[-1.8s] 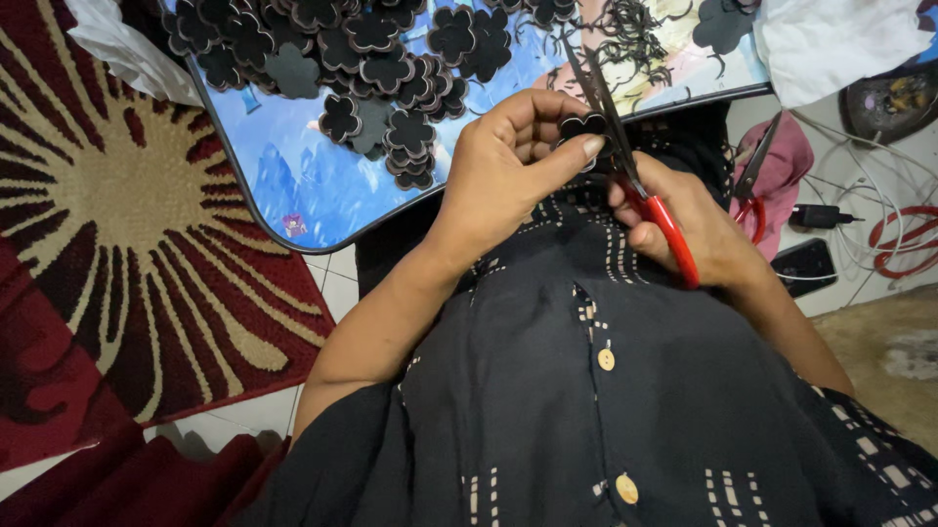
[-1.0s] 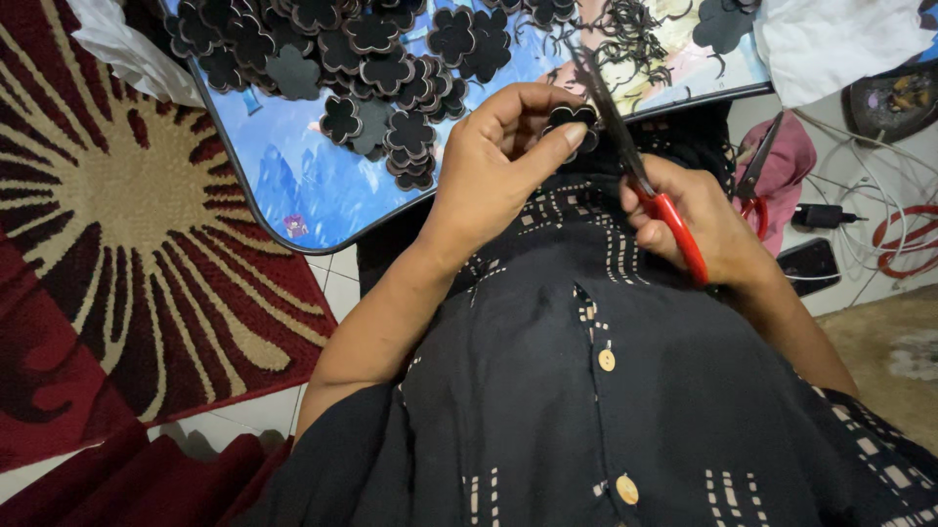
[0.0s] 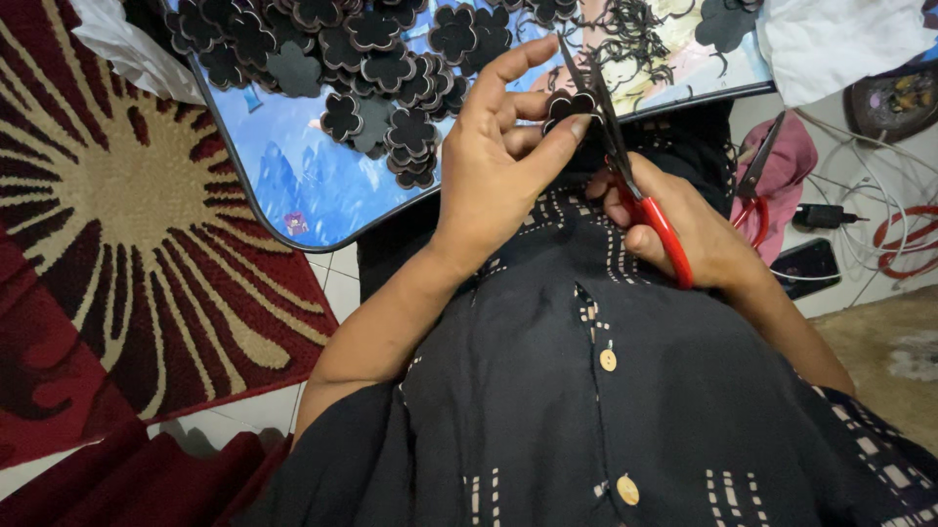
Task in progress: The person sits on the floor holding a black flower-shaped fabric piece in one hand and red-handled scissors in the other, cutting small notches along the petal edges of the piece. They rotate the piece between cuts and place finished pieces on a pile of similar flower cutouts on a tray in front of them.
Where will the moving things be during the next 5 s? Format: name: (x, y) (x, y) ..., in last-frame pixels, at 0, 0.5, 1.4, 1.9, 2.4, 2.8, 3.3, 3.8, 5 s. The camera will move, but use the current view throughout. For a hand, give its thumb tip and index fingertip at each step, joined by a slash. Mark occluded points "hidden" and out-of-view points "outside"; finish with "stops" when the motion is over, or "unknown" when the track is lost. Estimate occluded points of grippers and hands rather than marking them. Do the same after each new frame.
red-handled scissors: (624, 170) (625, 164) (772, 133) (767, 125) (644, 157) (631, 167) (633, 160) (634, 158) (630, 167)
black fabric flower: (572, 114) (563, 101) (627, 160) (629, 163) (592, 112) (596, 110) (597, 109) (598, 104) (584, 97)
left hand: (575, 130)/(545, 46) (565, 117)/(544, 49) (636, 160)/(635, 125) (603, 136)/(625, 131) (589, 128)/(575, 91) (593, 128)/(578, 97) (595, 122)/(578, 94) (599, 115)/(581, 87) (583, 112)/(576, 74)
right hand: (633, 247)/(600, 190) (628, 235)/(602, 186) (674, 165)/(687, 140) (661, 171)/(687, 141) (636, 235)/(600, 158) (631, 246)/(587, 148) (633, 238)/(592, 180) (636, 235)/(601, 187) (633, 242)/(616, 205)

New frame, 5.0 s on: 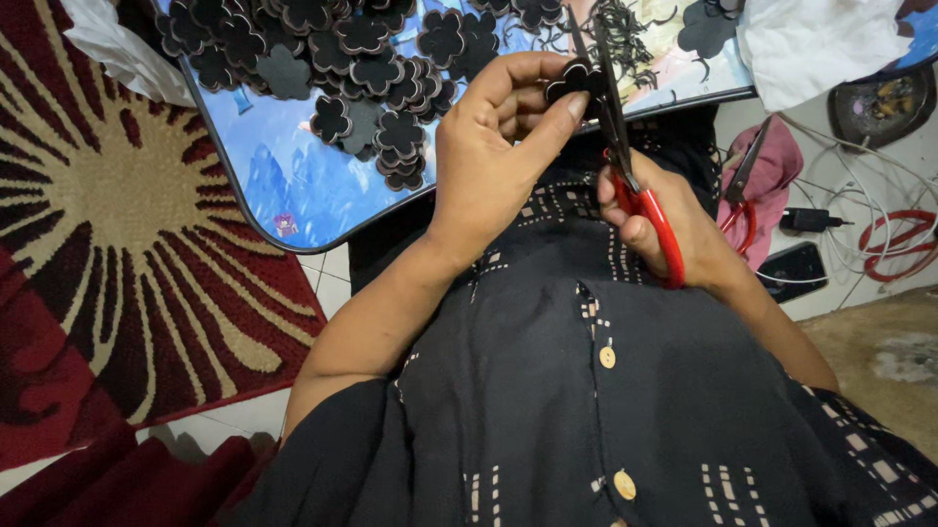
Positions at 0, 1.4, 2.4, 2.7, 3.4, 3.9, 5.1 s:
black fabric flower: (576, 89) (573, 88) (588, 109) (592, 110) (579, 106) (569, 102) (570, 98)
left hand: (576, 104)/(568, 67) (574, 99)/(566, 60) (587, 118)/(579, 83) (589, 121)/(577, 87) (580, 115)/(571, 76) (569, 112)/(562, 70) (564, 110)/(558, 67)
right hand: (628, 231)/(610, 198) (638, 221)/(601, 193) (629, 219)/(591, 153) (630, 218)/(591, 153) (628, 219)/(615, 198) (637, 222)/(624, 206) (637, 230)/(609, 194)

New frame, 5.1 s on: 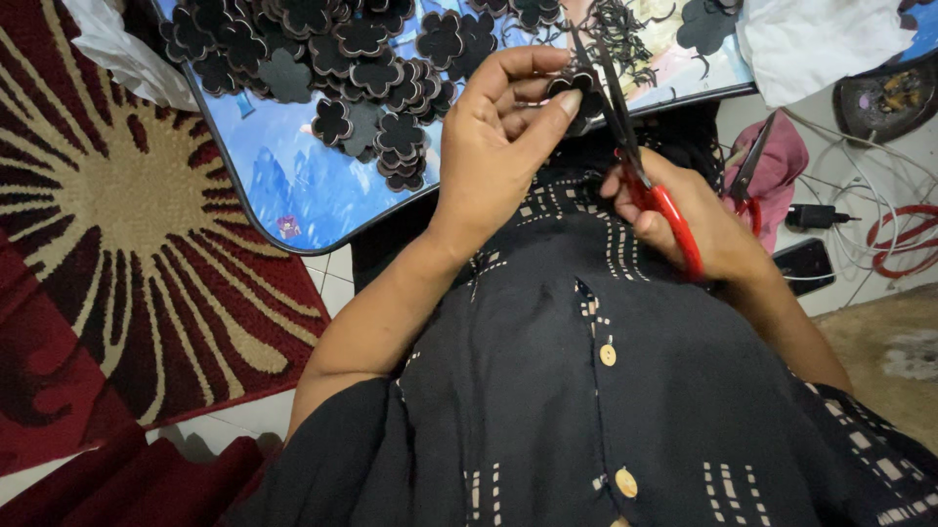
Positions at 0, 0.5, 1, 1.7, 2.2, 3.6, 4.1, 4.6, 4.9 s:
black fabric flower: (575, 94) (589, 120) (582, 123) (592, 125) (598, 127) (589, 123) (582, 119) (574, 112) (571, 109)
left hand: (569, 105)/(562, 63) (583, 120)/(582, 84) (581, 127)/(563, 76) (594, 127)/(588, 91) (599, 127)/(590, 94) (593, 127)/(584, 76) (583, 124)/(574, 77) (574, 114)/(562, 72) (571, 109)/(558, 68)
right hand: (642, 226)/(614, 190) (641, 232)/(604, 186) (641, 239)/(609, 190) (628, 225)/(597, 184) (624, 227)/(602, 186) (642, 227)/(617, 192) (642, 231)/(626, 206) (641, 231)/(635, 212) (640, 234)/(640, 214)

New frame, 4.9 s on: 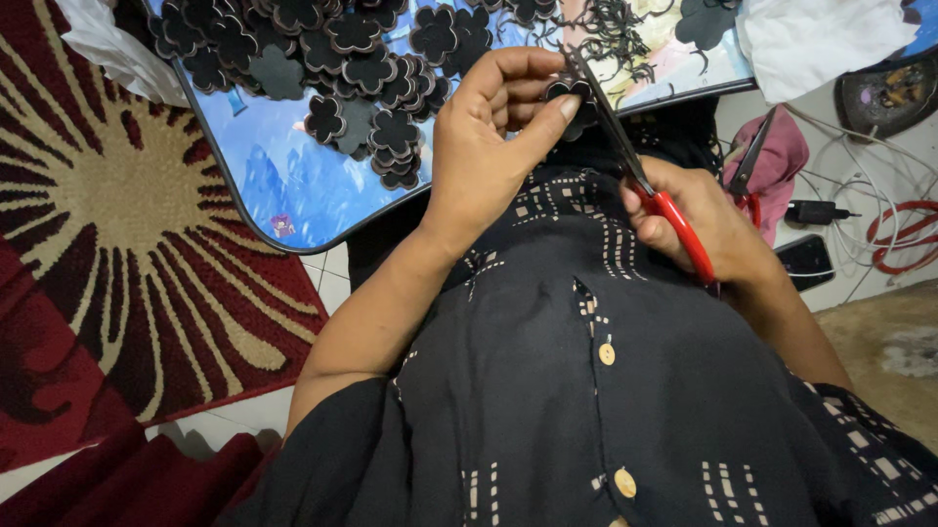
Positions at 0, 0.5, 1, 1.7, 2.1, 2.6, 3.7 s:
red-handled scissors: (636, 168) (637, 160) (632, 152) (633, 153) (638, 167) (667, 128) (654, 125)
black fabric flower: (570, 105) (575, 107) (591, 119) (589, 118) (579, 125) (557, 58) (547, 49)
left hand: (570, 106)/(557, 64) (571, 110)/(558, 70) (584, 120)/(580, 79) (587, 116)/(581, 70) (578, 118)/(570, 85) (548, 93)/(522, 22) (536, 81)/(516, 23)
right hand: (641, 231)/(640, 211) (652, 233)/(621, 199) (642, 229)/(607, 180) (637, 219)/(624, 193) (630, 226)/(638, 200) (668, 165)/(641, 167) (654, 169)/(630, 155)

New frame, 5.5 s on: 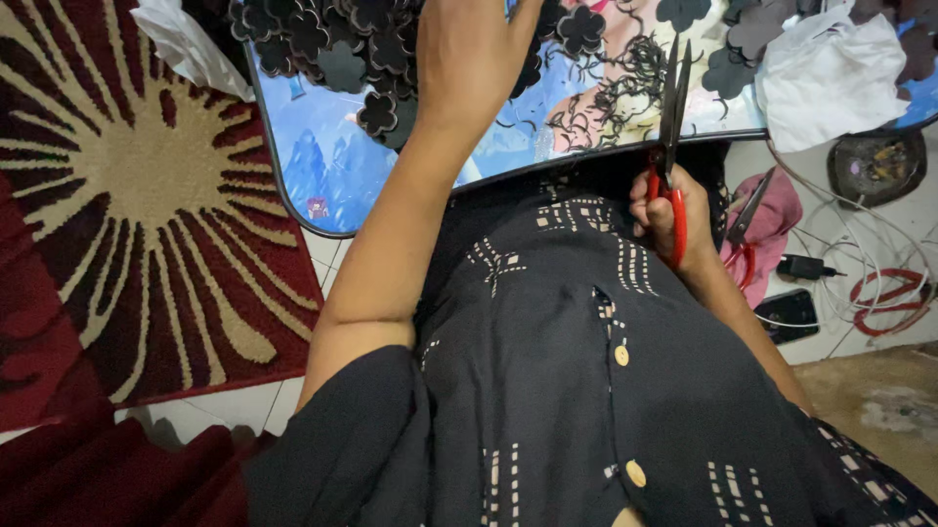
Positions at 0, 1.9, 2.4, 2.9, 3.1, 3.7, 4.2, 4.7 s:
red-handled scissors: (667, 164) (651, 154) (639, 162) (644, 163) (650, 174) (639, 188) stops
black fabric flower: hidden hidden hidden hidden (604, 55) (608, 135) stops
right hand: (656, 205)/(638, 192) (636, 203)/(626, 190) (621, 206)/(619, 196) (638, 204)/(618, 195) (644, 215)/(612, 195) (637, 237)/(600, 199) (627, 233)/(607, 203) (625, 232)/(612, 216)

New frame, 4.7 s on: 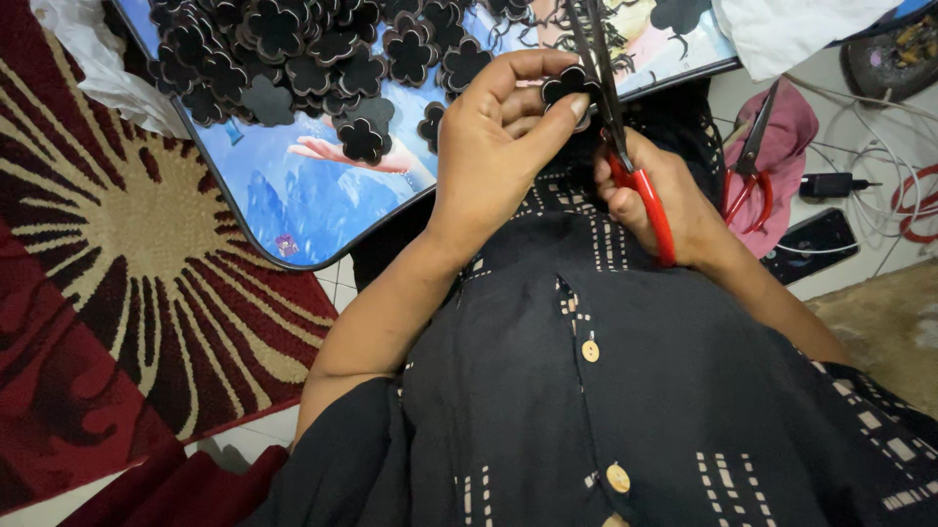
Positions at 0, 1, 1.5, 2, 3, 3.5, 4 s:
black fabric flower: (570, 94) (563, 83) (551, 80) (563, 81) (560, 80) (555, 74) (552, 74)
left hand: (579, 102)/(570, 60) (571, 96)/(566, 53) (563, 86)/(559, 47) (572, 96)/(555, 52) (570, 95)/(550, 43) (564, 92)/(540, 32) (556, 84)/(530, 33)
right hand: (614, 198)/(606, 175) (615, 189)/(611, 185) (633, 193)/(605, 171) (617, 205)/(590, 159) (611, 200)/(610, 182) (610, 200)/(616, 187) (606, 203)/(618, 189)

